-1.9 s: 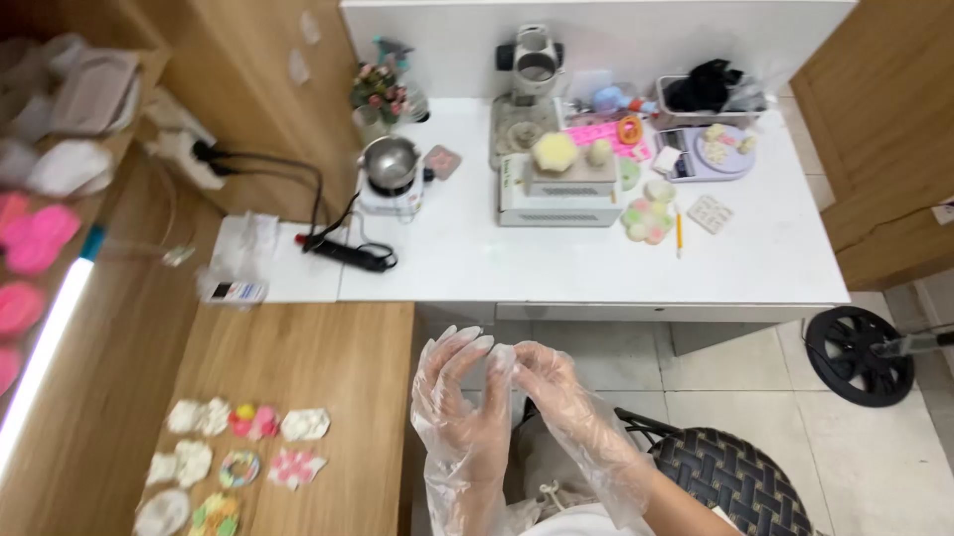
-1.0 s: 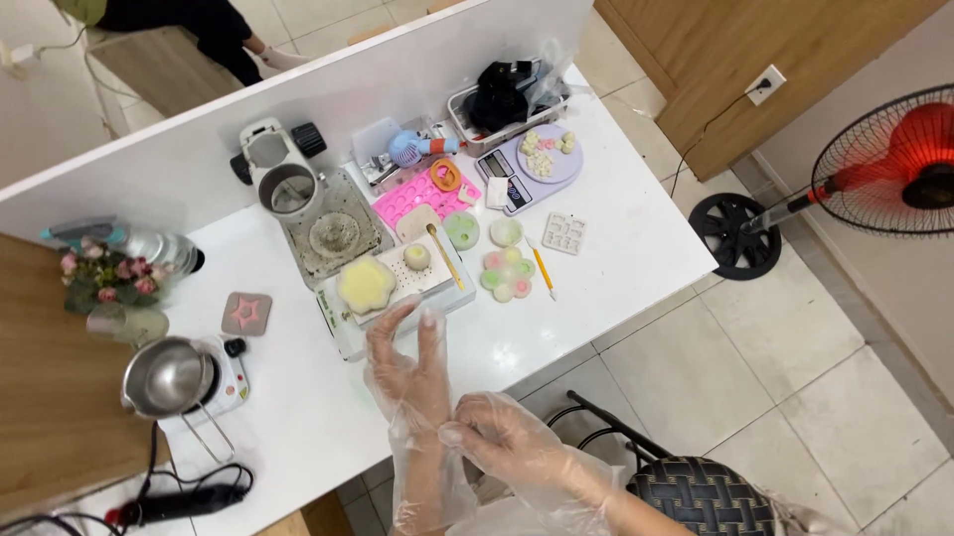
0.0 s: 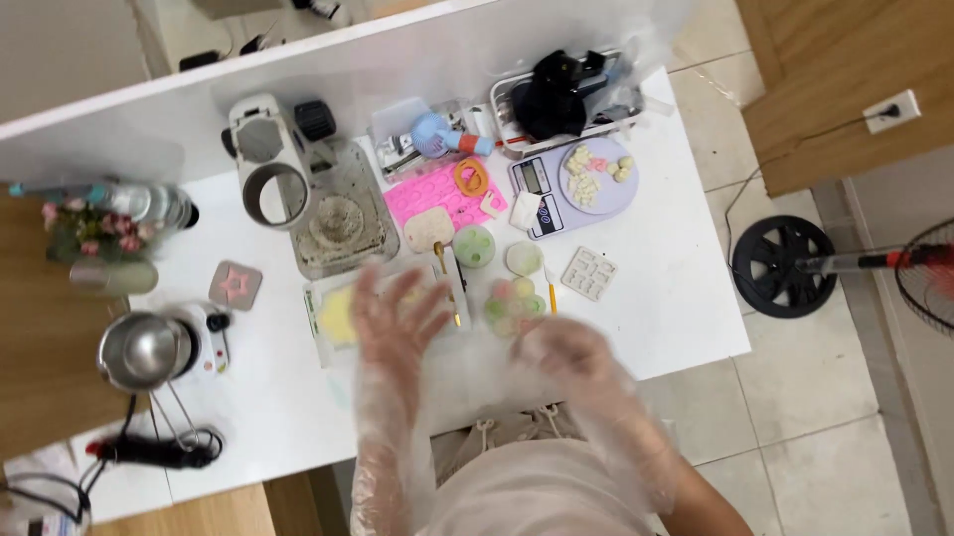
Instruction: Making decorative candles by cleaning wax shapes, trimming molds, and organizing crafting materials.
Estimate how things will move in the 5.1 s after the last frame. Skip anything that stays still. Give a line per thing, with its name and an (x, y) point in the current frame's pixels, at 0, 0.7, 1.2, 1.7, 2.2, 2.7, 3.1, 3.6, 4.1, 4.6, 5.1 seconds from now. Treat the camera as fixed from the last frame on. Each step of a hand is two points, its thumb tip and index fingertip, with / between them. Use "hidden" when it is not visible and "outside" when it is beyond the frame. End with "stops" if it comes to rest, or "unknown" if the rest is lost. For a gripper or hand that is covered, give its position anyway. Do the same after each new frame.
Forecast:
small cream wax candle: (409, 290) (409, 290) (409, 290) (409, 290) (404, 291) (415, 295) (397, 320) (382, 318) (406, 353) (413, 356) (376, 346)
left hand: (364, 311)/(368, 261) (739, 357)/(708, 367) (671, 408)/(651, 414) (425, 533)/(430, 528) (397, 478)/(403, 472) (406, 379)/(390, 354) (372, 347)/(369, 307) (337, 351)/(337, 310) (354, 388)/(348, 350) (363, 388)/(355, 349) (346, 372)/(348, 327)
right hand: (535, 354)/(524, 343) (685, 168)/(645, 157) (658, 202)/(615, 169) (407, 327)/(419, 277) (381, 340)/(366, 293) (390, 336)/(388, 294) (362, 375)/(350, 326) (360, 373)/(344, 325) (365, 392)/(373, 348) (369, 391)/(376, 351) (508, 308)/(511, 294)

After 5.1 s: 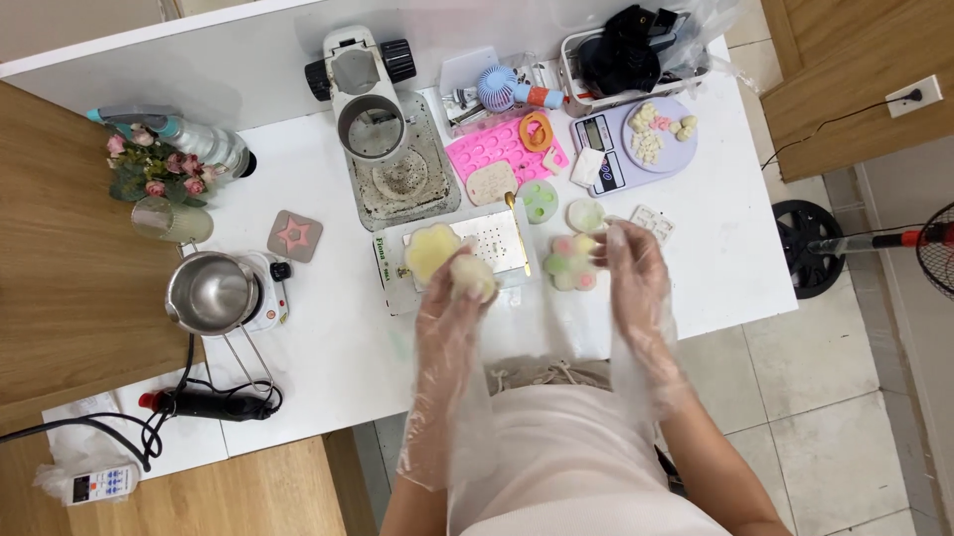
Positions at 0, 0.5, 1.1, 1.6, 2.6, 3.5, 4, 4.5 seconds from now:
small cream wax candle: (473, 277) (445, 328) (269, 399) (186, 335) (181, 323) (174, 316) (167, 319) (181, 317)
yellow-handled craft knife: (612, 252) (614, 247) (679, 226) (234, 343) (208, 335) stops
left hand: (477, 286)/(463, 248) (465, 320)/(447, 306) (232, 419)/(243, 378) (130, 342)/(176, 312) (130, 331)/(178, 304) (120, 324)/(169, 299) (116, 328)/(165, 302) (134, 329)/(174, 302)
right hand: (612, 235)/(608, 224) (610, 262)/(620, 243) (669, 231)/(686, 240) (200, 366)/(194, 341) (174, 353)/(185, 341) (169, 350)/(176, 338) (179, 347)/(190, 336) (173, 348)/(185, 334)

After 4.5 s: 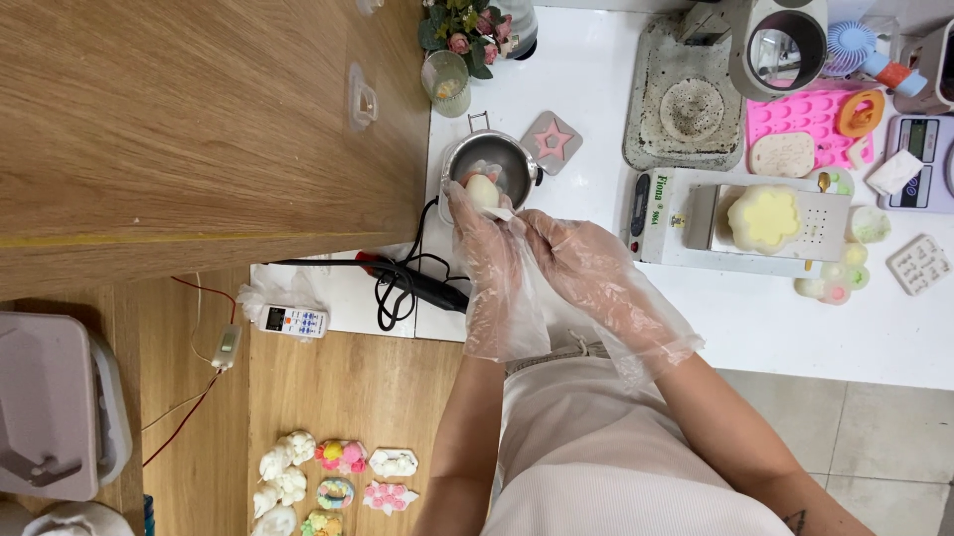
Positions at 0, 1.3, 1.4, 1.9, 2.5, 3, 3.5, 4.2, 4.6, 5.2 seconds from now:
yellow-handled craft knife: (514, 217) (501, 215) (501, 213) (504, 211) (502, 209) (503, 206) (503, 198) (508, 200) (510, 197) (512, 193)
left hand: (448, 188)/(475, 172) (440, 187)/(462, 176) (439, 186)/(461, 175) (441, 180)/(464, 169) (444, 182)/(466, 170) (442, 180)/(464, 172) (448, 175)/(470, 170) (448, 171)/(485, 171) (449, 172)/(480, 167) (441, 164)/(477, 169)
right hand: (522, 231)/(520, 218) (507, 222)/(508, 221) (506, 222)/(507, 219) (510, 219)/(514, 216) (507, 213)/(514, 215) (505, 207)/(514, 217) (509, 200)/(516, 210) (511, 205)/(516, 206) (516, 201)/(518, 201) (519, 197)/(526, 202)

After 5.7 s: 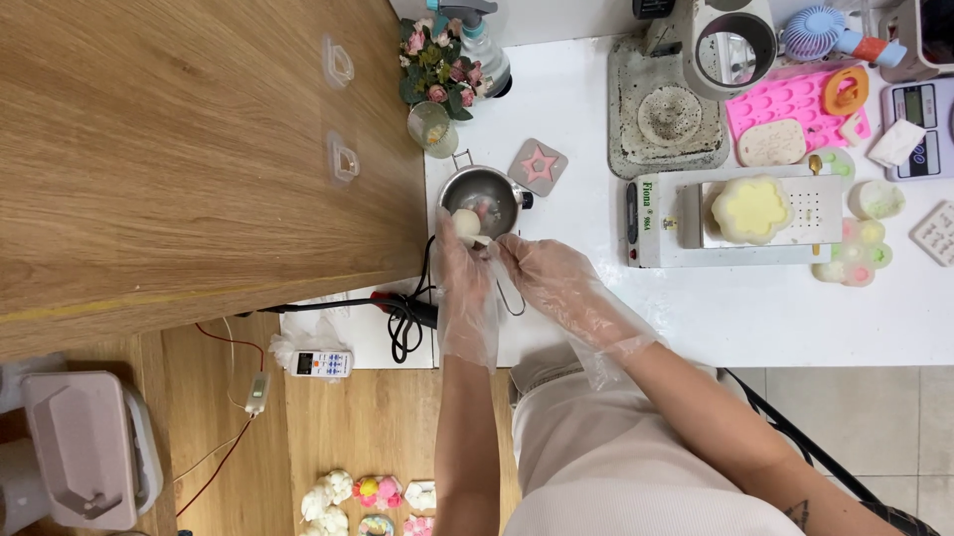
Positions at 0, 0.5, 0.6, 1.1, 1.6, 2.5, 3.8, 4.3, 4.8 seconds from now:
right hand: (496, 249)/(503, 246) (498, 249)/(505, 246) (499, 248)/(503, 245) (496, 247)/(500, 243) (493, 238)/(499, 238) (500, 246)/(507, 243) (499, 243)/(505, 247) (500, 241)/(506, 245) (500, 230)/(504, 233)

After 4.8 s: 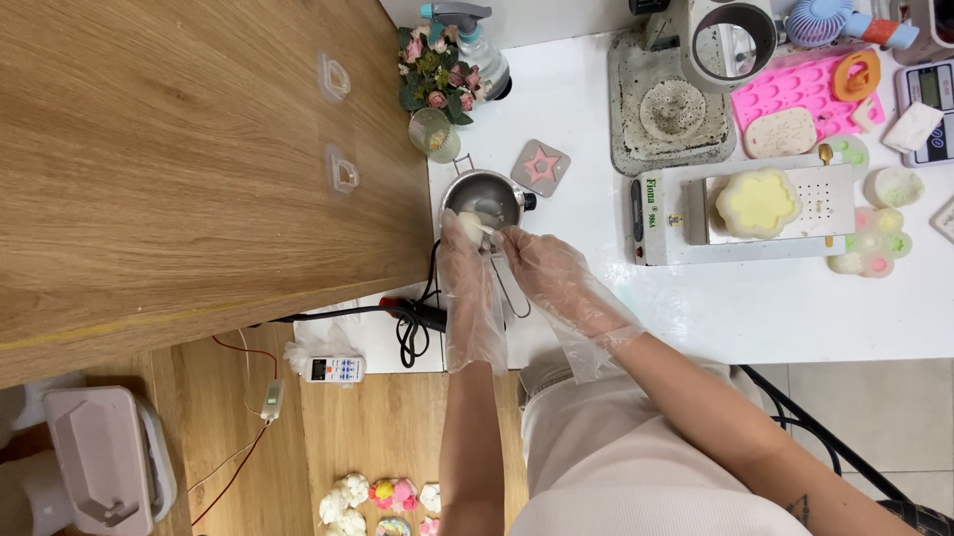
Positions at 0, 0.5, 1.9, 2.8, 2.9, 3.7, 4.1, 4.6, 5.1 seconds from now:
right hand: (499, 236)/(504, 238) (504, 231)/(511, 235) (500, 223)/(506, 229) (492, 248)/(499, 244) (491, 248)/(497, 245) (488, 245)/(482, 252) (489, 246)/(497, 248) (488, 239)/(492, 241) (491, 243)/(503, 248)

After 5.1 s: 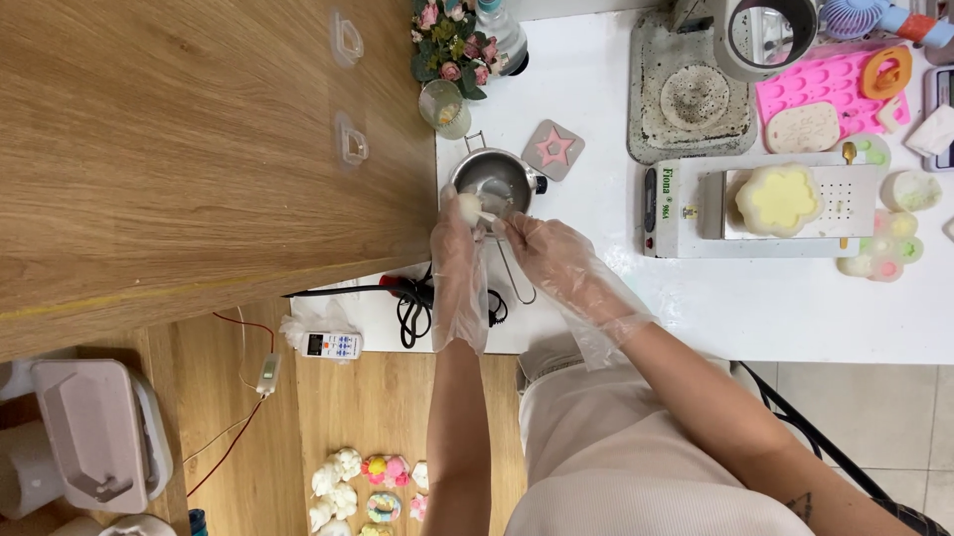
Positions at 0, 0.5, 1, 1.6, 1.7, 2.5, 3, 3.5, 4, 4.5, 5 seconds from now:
yellow-handled craft knife: (498, 220) (500, 219) (500, 214) (499, 216) (499, 214) (501, 214) (500, 206) (502, 208) (503, 200) (506, 202) (495, 218)
right hand: (503, 225)/(513, 231) (503, 221)/(514, 229) (503, 216)/(507, 223) (501, 219)/(508, 222) (502, 217)/(507, 219) (504, 215)/(512, 223) (504, 207)/(515, 218) (504, 212)/(513, 220) (507, 204)/(511, 214) (508, 207)/(515, 212) (504, 226)/(512, 228)

